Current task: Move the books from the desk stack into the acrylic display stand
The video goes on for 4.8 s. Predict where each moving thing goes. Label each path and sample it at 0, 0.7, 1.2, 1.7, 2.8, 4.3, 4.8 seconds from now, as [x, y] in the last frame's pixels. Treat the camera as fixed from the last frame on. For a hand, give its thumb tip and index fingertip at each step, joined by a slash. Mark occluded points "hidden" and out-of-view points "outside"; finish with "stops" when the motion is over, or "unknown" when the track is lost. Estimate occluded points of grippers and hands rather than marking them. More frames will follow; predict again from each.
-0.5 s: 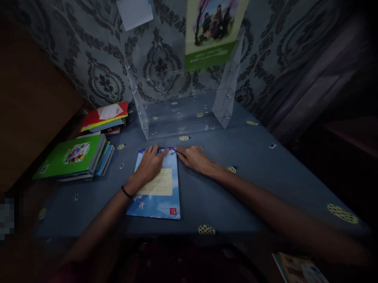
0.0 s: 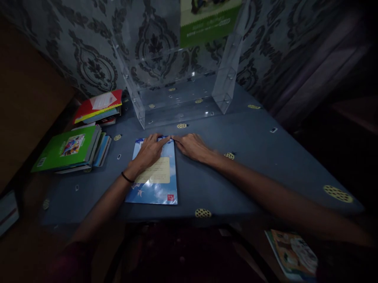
blue fairy tale book: [154, 169] [153, 168] [152, 169] [151, 172] [149, 171] [148, 122] [153, 124]
left hand: [161, 144]/[171, 137] [158, 186]/[178, 183] [156, 210]/[178, 202] [122, 201]/[131, 191] [127, 181]/[132, 166] unknown
right hand: [176, 142]/[173, 140] [170, 146]/[173, 138] [170, 148]/[173, 138] [131, 217]/[131, 204] [172, 205]/[164, 196] [163, 122]/[164, 129] [170, 127]/[174, 135]

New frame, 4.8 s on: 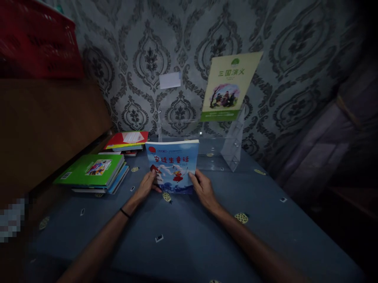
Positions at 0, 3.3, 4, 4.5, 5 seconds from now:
blue fairy tale book: [174, 167] [163, 176] [163, 178] [182, 173] [219, 163]
left hand: [156, 169]/[161, 175] [162, 182]/[155, 194] [162, 182]/[154, 194] unknown

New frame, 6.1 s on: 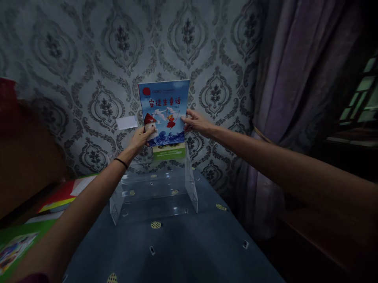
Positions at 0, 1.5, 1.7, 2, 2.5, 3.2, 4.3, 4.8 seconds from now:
blue fairy tale book: [165, 113] [167, 134] stops
left hand: [157, 126]/[156, 131] [157, 138]/[155, 136] [156, 137]/[156, 136] [157, 138]/[156, 136] [157, 138]/[156, 135] [154, 136]/[155, 137] [154, 129]/[153, 125] [149, 123]/[152, 118]
right hand: [178, 118]/[180, 117] [178, 136]/[178, 137] [178, 136]/[179, 139] [179, 137]/[180, 139] [179, 136]/[180, 138] [181, 134]/[182, 137] [181, 130]/[179, 129] unknown

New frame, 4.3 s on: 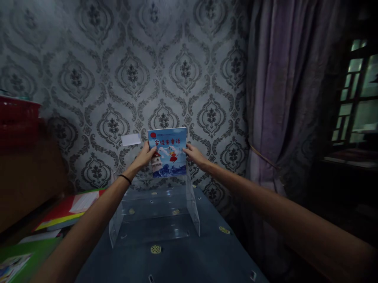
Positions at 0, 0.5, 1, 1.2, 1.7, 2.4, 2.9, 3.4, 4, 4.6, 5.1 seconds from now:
blue fairy tale book: [168, 153] [167, 153] [167, 152] [167, 153] [166, 153] [128, 180] stops
bright green book: [21, 263] [21, 263] [21, 263] [21, 263] [21, 263] [21, 263] [21, 263] [21, 263] [21, 263] [6, 268] [14, 263]
left hand: [156, 147]/[155, 143] [152, 141]/[154, 137] [152, 142]/[154, 138] [151, 144]/[153, 141] [145, 146]/[146, 144] [131, 257]/[136, 247] outside/[114, 280] outside outside/[12, 276] outside/[4, 282] outside

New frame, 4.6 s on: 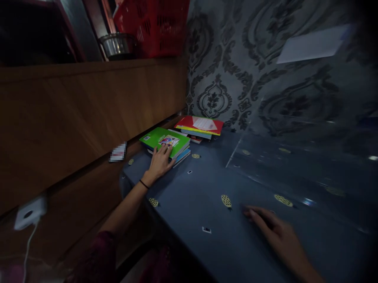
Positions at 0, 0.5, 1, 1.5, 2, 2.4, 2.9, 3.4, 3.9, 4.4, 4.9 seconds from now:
bright green book: [165, 141] [166, 141] [184, 160] [220, 197] [216, 199] [224, 201] [238, 219] [231, 217] [227, 221] [225, 222] [222, 220]
gray paper sheet: hidden hidden hidden [179, 171] [180, 171] [183, 175] [169, 142] stops
left hand: [175, 159]/[174, 147] [175, 158]/[173, 150] [214, 193]/[205, 182] [282, 270]/[255, 242] [236, 224]/[230, 203] [167, 161]/[164, 157] [152, 140]/[155, 138] [189, 164]/[190, 158] [203, 192]/[206, 180] [205, 192]/[207, 181] [201, 186]/[206, 180]
right hand: [248, 211]/[243, 209] [248, 213]/[244, 211] [249, 210]/[242, 206] [272, 212]/[256, 207] [250, 226]/[236, 207] [261, 228]/[247, 209] [281, 253]/[267, 231] [275, 251]/[255, 230] [282, 263]/[253, 240] [228, 228]/[215, 217] [219, 208]/[216, 193]

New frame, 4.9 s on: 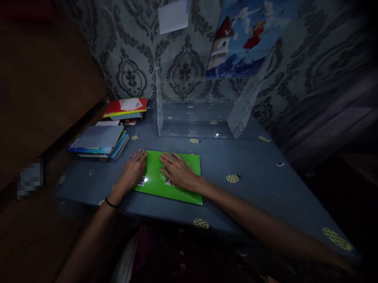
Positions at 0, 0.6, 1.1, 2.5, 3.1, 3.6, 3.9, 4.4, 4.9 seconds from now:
left hand: [144, 161]/[148, 154] [154, 163]/[157, 156] [159, 182]/[161, 167] [161, 186]/[165, 179] [164, 196]/[166, 181] [157, 170]/[156, 155] [157, 170]/[156, 156] [147, 167]/[154, 159] [148, 166]/[154, 159]
right hand: [160, 169]/[157, 160] [180, 166]/[175, 160] [180, 166]/[176, 159] [179, 175]/[174, 171] [189, 194]/[174, 183] [185, 197]/[174, 183] [174, 189]/[168, 177] [145, 197]/[143, 179] [145, 205]/[136, 193]

